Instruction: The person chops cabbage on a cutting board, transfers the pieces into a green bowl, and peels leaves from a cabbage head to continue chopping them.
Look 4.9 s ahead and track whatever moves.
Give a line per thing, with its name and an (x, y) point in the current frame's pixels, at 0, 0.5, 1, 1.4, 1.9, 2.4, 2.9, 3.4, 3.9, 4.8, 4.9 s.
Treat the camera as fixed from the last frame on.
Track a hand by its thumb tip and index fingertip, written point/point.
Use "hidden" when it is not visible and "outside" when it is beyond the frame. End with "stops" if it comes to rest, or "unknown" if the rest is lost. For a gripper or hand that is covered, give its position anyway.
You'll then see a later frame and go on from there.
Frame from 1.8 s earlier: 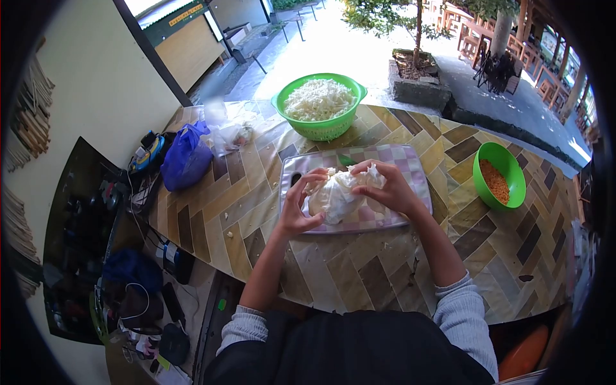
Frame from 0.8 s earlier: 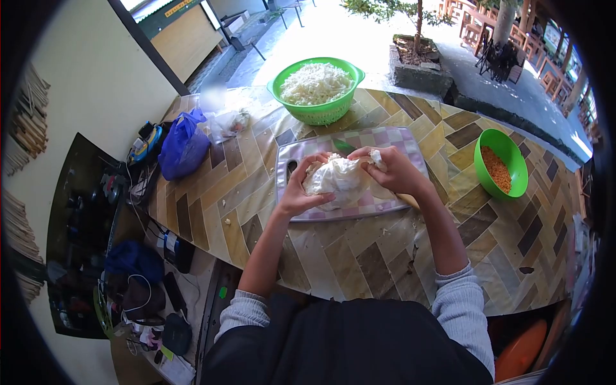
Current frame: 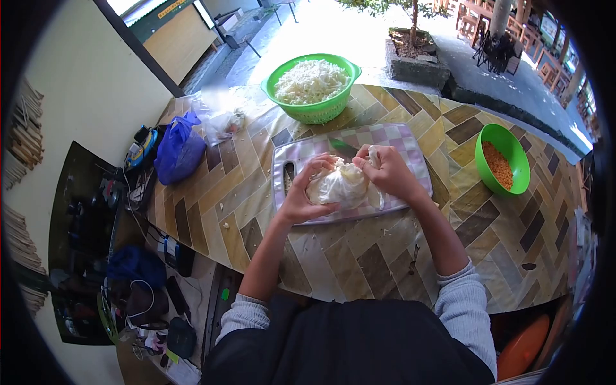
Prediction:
pale cabbage head: (338, 186) (335, 184) (339, 183) (338, 184) (315, 179) (246, 183) (249, 189) (260, 189) (267, 193) (260, 205) (259, 204)
white cabbage leaf: (373, 175) (372, 180) (374, 176) (378, 175) (364, 184) (364, 161) (331, 174) (293, 189) stops
left hand: (338, 207)/(331, 169) (337, 206)/(331, 168) (340, 206)/(334, 168) (338, 206)/(333, 167) (319, 192)/(307, 157) (223, 186)/(246, 166) (227, 200)/(242, 176) (231, 200)/(261, 171) (245, 205)/(269, 172) (244, 224)/(268, 178) (241, 222)/(265, 177)
right hand: (354, 167)/(358, 164) (348, 172)/(353, 163) (358, 162)/(360, 165) (360, 157)/(359, 163) (342, 169)/(341, 167) (344, 156)/(345, 152) (284, 193)/(288, 146) (263, 195)/(258, 181) (289, 167)/(285, 174) (267, 207)/(272, 181) (262, 201)/(267, 181)

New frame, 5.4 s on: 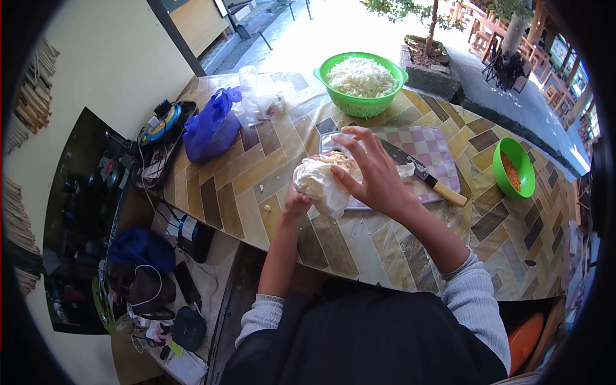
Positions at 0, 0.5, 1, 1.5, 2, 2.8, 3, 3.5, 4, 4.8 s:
pale cabbage head: (323, 183) (325, 182) (326, 182) (310, 169) (293, 162) (296, 163) (296, 162) (304, 156) (303, 160) (304, 171)
white cabbage leaf: (397, 172) (397, 172) (397, 172) (397, 172) (397, 172) (375, 167) (375, 167) (366, 176) stops
left hand: (304, 199)/(319, 155) (310, 200)/(323, 158) (313, 199)/(323, 158) (290, 173)/(298, 156) (283, 160)/(274, 155) (289, 160)/(279, 153) (291, 160)/(280, 152) (313, 157)/(286, 144) (318, 180)/(299, 157) (323, 191)/(288, 160)
right hand: (336, 169)/(338, 138) (339, 172)/(348, 126) (341, 170)/(349, 127) (372, 136)/(374, 116) (346, 163)/(349, 130) (343, 180)/(330, 158) (343, 187)/(338, 160) (365, 156)/(363, 129) (346, 150)/(340, 125) (300, 157)/(307, 123)

